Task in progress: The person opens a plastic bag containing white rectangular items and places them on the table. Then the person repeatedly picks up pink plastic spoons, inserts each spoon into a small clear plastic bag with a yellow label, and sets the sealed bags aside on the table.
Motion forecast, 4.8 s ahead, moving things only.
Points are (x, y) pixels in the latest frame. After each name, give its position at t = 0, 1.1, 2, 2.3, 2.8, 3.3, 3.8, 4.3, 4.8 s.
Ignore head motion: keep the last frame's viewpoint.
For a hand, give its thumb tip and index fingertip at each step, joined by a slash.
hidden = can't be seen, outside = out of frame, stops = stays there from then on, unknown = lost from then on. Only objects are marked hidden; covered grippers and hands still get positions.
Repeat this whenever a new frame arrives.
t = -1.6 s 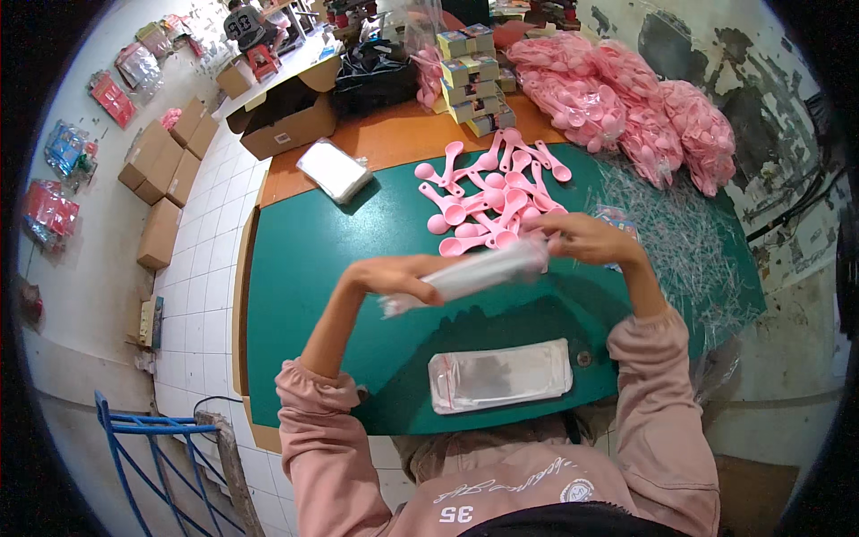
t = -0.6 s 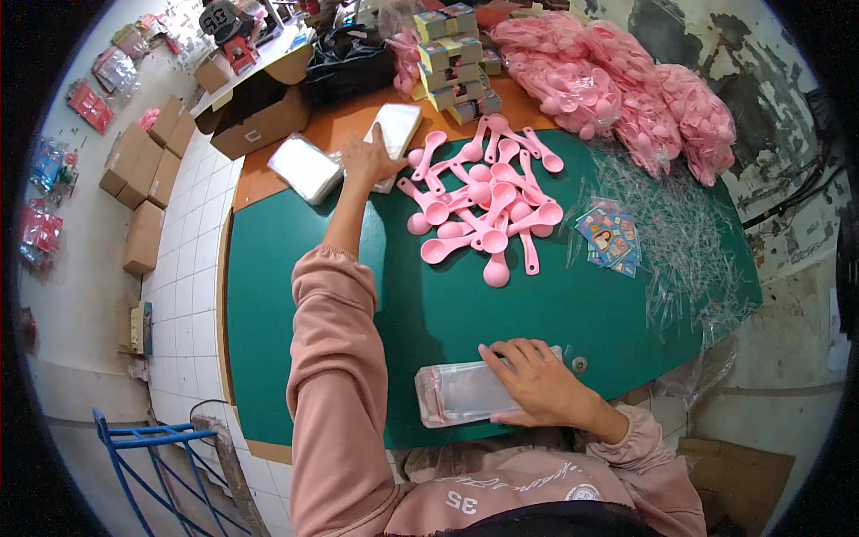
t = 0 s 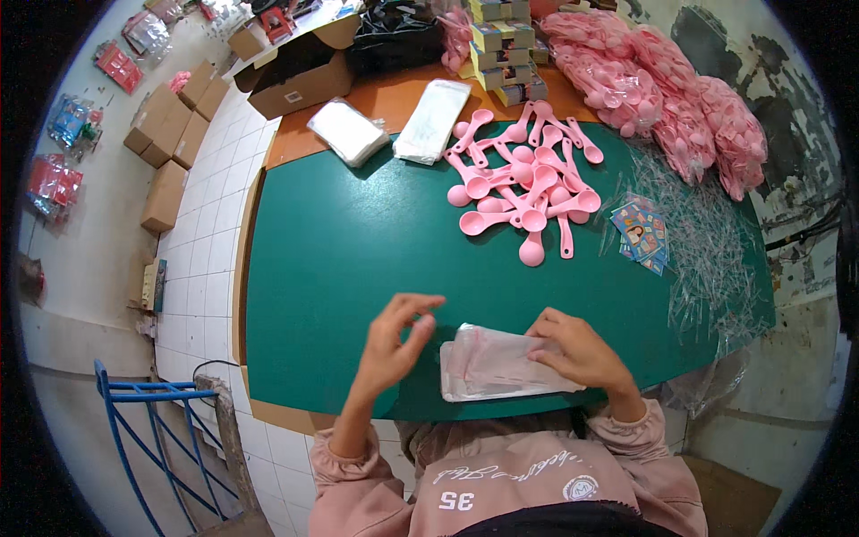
thin stack of clear plastic bags: (507, 361) (504, 386) (511, 380) (531, 375) (520, 365) stops
clear plastic bag: hidden hidden hidden hidden hidden (528, 345) (526, 288) (504, 297) (508, 299)
pink plastic spoon: (564, 227) (564, 227) (564, 227) (564, 227) (564, 227) (569, 226) (618, 207) (573, 246) (561, 252)
left hand: (432, 318)/(439, 300) (486, 378)/(491, 386) (474, 388)/(480, 360) (489, 381)/(481, 358) (482, 363)/(479, 341) (549, 343)/(546, 322) (525, 281)/(524, 270) (519, 272)/(518, 261) (518, 274)/(522, 255)
right hand: (533, 359)/(531, 337) (513, 392)/(482, 384) (532, 389)/(531, 386) (559, 376)/(575, 367) (574, 359)/(581, 335) (564, 242)/(576, 220) (630, 200)/(631, 202) (603, 229)/(607, 213) (587, 230)/(590, 210)

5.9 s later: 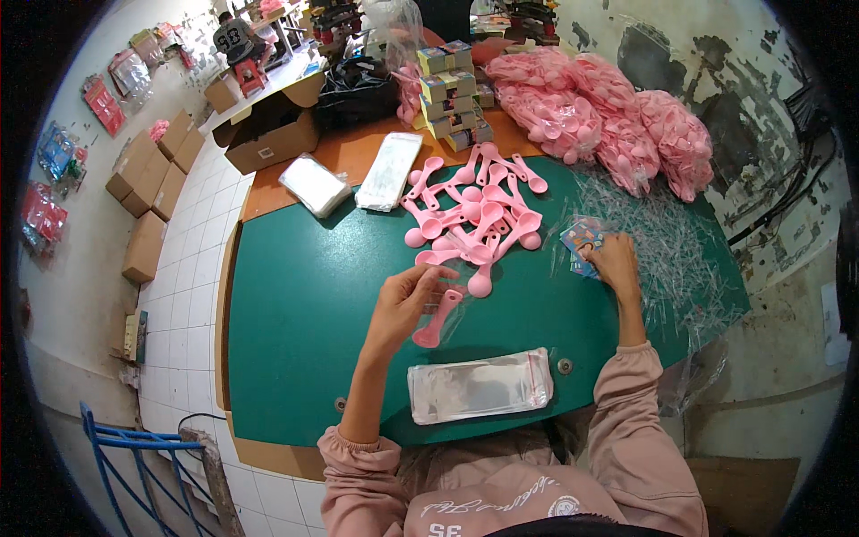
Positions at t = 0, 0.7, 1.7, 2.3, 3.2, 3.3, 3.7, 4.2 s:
clear plastic bag: (440, 311) (460, 314) (487, 319) (448, 309) (453, 326) (451, 326) (450, 323) (451, 317)
pink plastic spoon: (438, 318) (454, 326) (479, 328) hidden hidden hidden hidden (465, 327)
picture card with yellow back: (584, 242) (517, 282) (482, 310) (447, 294) (451, 314) (449, 315) (449, 316) (446, 306)
left hand: (436, 267)/(454, 275) (469, 281)/(476, 287) (440, 320)/(430, 292) (436, 357)/(424, 325) (448, 372)/(441, 339) (445, 372)/(440, 341) (459, 369)/(468, 350) (455, 363)/(468, 352)
right hand: (586, 247)/(594, 238) (538, 264)/(530, 247) (508, 314)/(510, 304) (461, 367)/(451, 349) (464, 388)/(461, 372) (466, 388)/(463, 373) (476, 395)/(478, 381) (632, 258)/(631, 241)

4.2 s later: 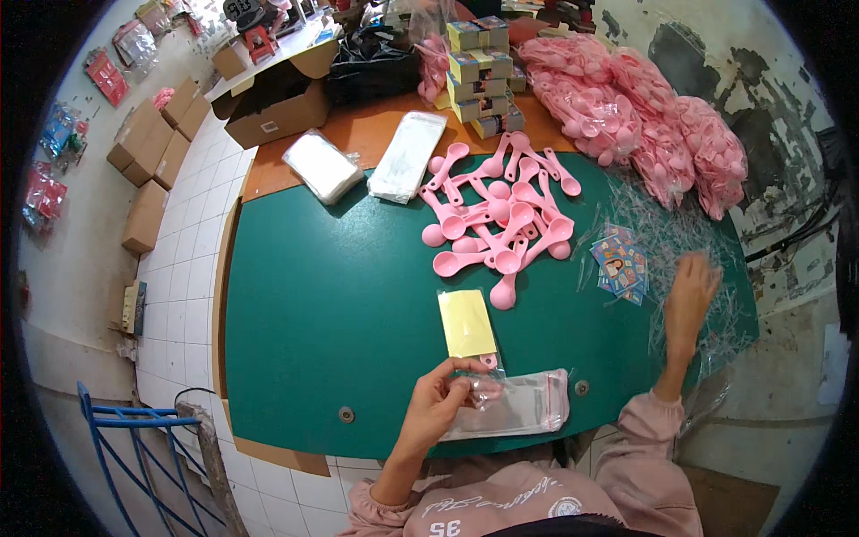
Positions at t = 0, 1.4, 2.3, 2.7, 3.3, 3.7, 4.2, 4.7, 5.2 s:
clear plastic bag: (470, 336) (473, 338) (255, 297) stops
pink plastic spoon: (486, 352) (492, 363) (271, 297) stops
picture card with yellow back: (466, 324) (470, 333) (251, 294) stops
clear plastic bag: hidden hidden hidden (497, 395) (486, 346) (489, 344) (485, 333) (479, 311) (496, 327)
pink plastic spoon: hidden hidden hidden hidden (541, 296) (513, 315) (486, 329) (479, 327) (485, 340)
picture card with yellow back: (617, 263) (617, 263) (617, 263) (617, 263) (617, 263) (617, 263) (617, 263) (610, 255) (547, 311)
left hand: (468, 378)/(482, 367) (461, 375)/(461, 365) (510, 385)/(509, 366) (513, 368)/(509, 359) (490, 323)/(481, 298) (488, 318)/(494, 306) (478, 298)/(500, 302) (451, 296)/(484, 299) (489, 301)/(502, 301)
right hand: (659, 281)/(660, 262) (498, 357)/(503, 351) (486, 240)/(496, 227) (514, 225)/(506, 209) (564, 277)/(568, 256) (535, 287)/(540, 266) (557, 304)/(543, 280) (633, 259)/(638, 249) (566, 292)/(547, 276)

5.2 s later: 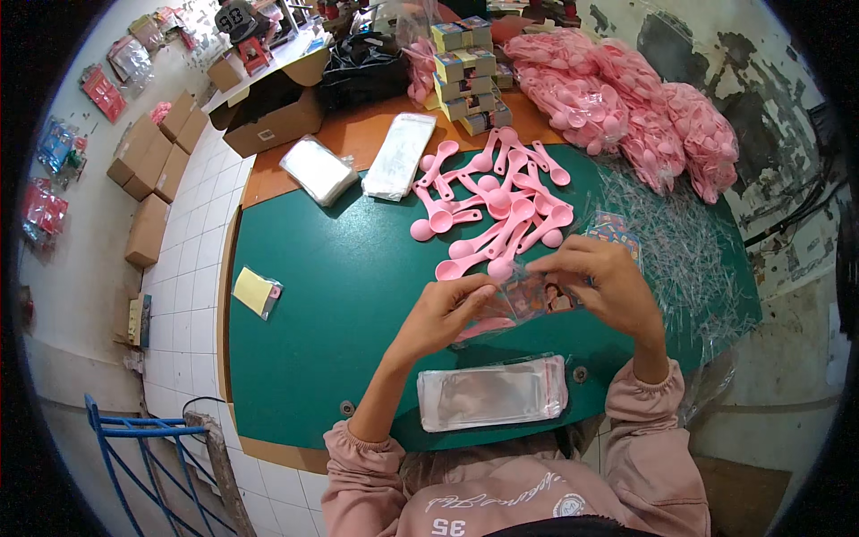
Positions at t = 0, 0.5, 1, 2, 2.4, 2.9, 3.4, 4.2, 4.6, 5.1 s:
clear plastic bag: (494, 314) (496, 316) (490, 325) (457, 321) (462, 323) (461, 330) (471, 337) stops
pink plastic spoon: (483, 328) (487, 328) (483, 334) (479, 339) (478, 340) (483, 348) (488, 355) (496, 360) (499, 368) (500, 369)
picture card with yellow back: (541, 293) (526, 305) (505, 315) (457, 308) (460, 310) (461, 318) (471, 324) (473, 332) stops
left hand: (486, 288)/(500, 289) (495, 296)/(499, 296) (500, 307)/(499, 265) (455, 368)/(436, 330) (458, 388)/(440, 348) (458, 380)/(447, 342) (471, 372)/(486, 360) (469, 391)/(467, 378) (475, 383)/(470, 383) (471, 381)/(469, 364)
right hand: (562, 275)/(541, 259) (541, 292)/(522, 274) (516, 313)/(508, 298) (491, 391)/(479, 360) (490, 386)/(485, 370) (478, 396)/(481, 385) (613, 263)/(614, 256) (512, 376)/(511, 364) (508, 361)/(513, 361) (508, 362)/(506, 356)

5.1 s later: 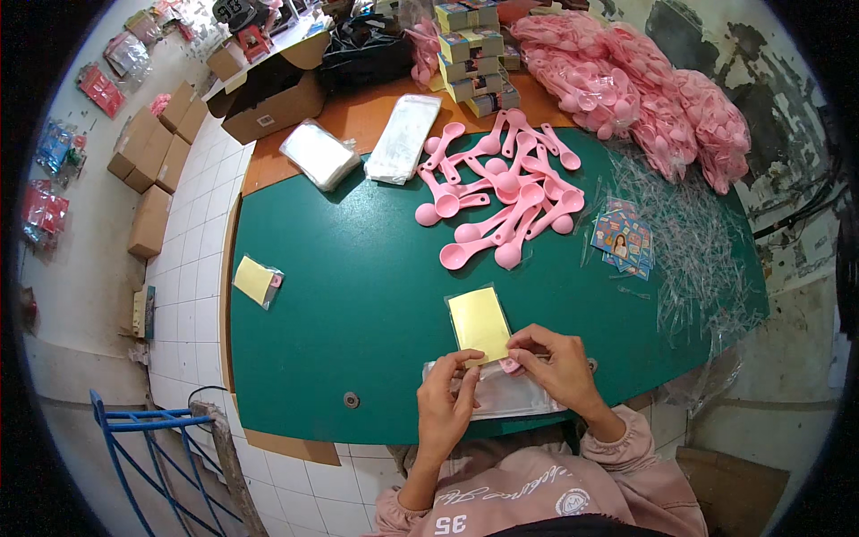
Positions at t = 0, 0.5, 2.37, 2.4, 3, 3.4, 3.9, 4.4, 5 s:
clear plastic bag: (481, 330) (478, 336) (281, 292) stops
pink plastic spoon: (506, 361) (503, 362) (301, 298) stops
picture card with yellow back: (479, 325) (475, 330) (277, 289) stops
clear plastic bag: hidden hidden (497, 323) (497, 324) (481, 318) (483, 314) (482, 327) stops
pink plastic spoon: (521, 211) (521, 211) (523, 295) (519, 301) (464, 344) (464, 338) (461, 338) stops
picture card with yellow back: (621, 238) (621, 238) (621, 238) (621, 238) (621, 238) (620, 237) (553, 295) (548, 280) (541, 300)
left hand: (476, 372)/(473, 354) (470, 369)/(459, 336) (503, 312)/(503, 287) (504, 310)/(505, 285) (477, 291)/(503, 302) (482, 284)/(503, 296) (494, 292)/(505, 301) (491, 292)/(504, 299) (492, 298)/(501, 307)
right hand: (514, 353)/(512, 346) (511, 354)/(503, 334) (543, 268)/(548, 250) (536, 273)/(542, 253) (557, 295)/(540, 276) (630, 235)/(632, 217) (557, 275)/(539, 262) (556, 263)/(538, 247) (548, 287)/(528, 275)

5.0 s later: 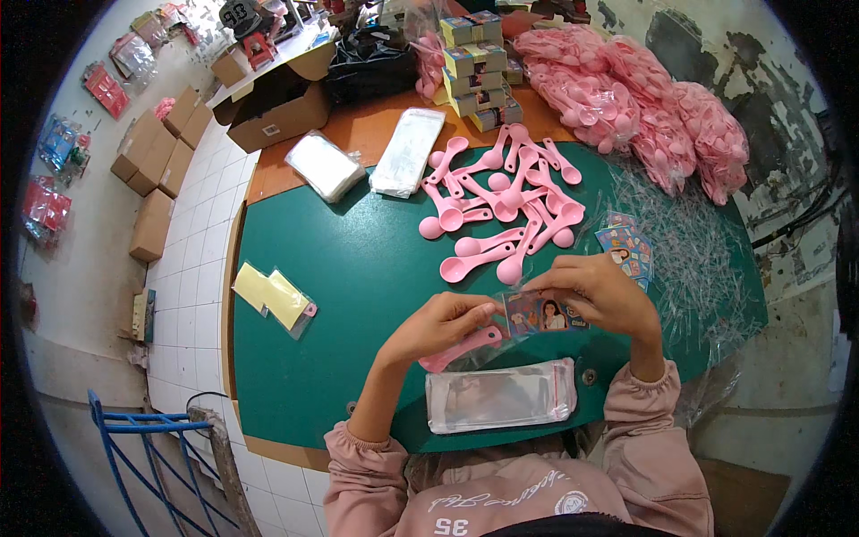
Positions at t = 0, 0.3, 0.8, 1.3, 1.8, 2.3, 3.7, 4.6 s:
clear plastic bag: (481, 340) (486, 343) (495, 341) (509, 330) (471, 307) (478, 322) (489, 334) (484, 334)
pink plastic spoon: (459, 349) (469, 354) (478, 349) (497, 341) (482, 328) hidden (511, 357) (508, 361)
picture card with yellow back: (545, 313) (529, 317) (504, 332) (501, 321) (471, 291) (475, 310) (486, 326) (483, 327)
left hand: (496, 310)/(504, 319) (502, 320)/(503, 323) (496, 322)/(492, 274) (475, 334)/(488, 291) (461, 356)/(433, 317) (465, 365)/(451, 329) (483, 383)/(477, 376) (479, 376)/(472, 345)
right hand: (550, 300)/(531, 288) (533, 310)/(520, 297) (516, 329)/(502, 311) (528, 321)/(530, 310) (502, 375)/(493, 345) (490, 394)/(487, 380) (518, 363)/(522, 357) (517, 353)/(514, 329)

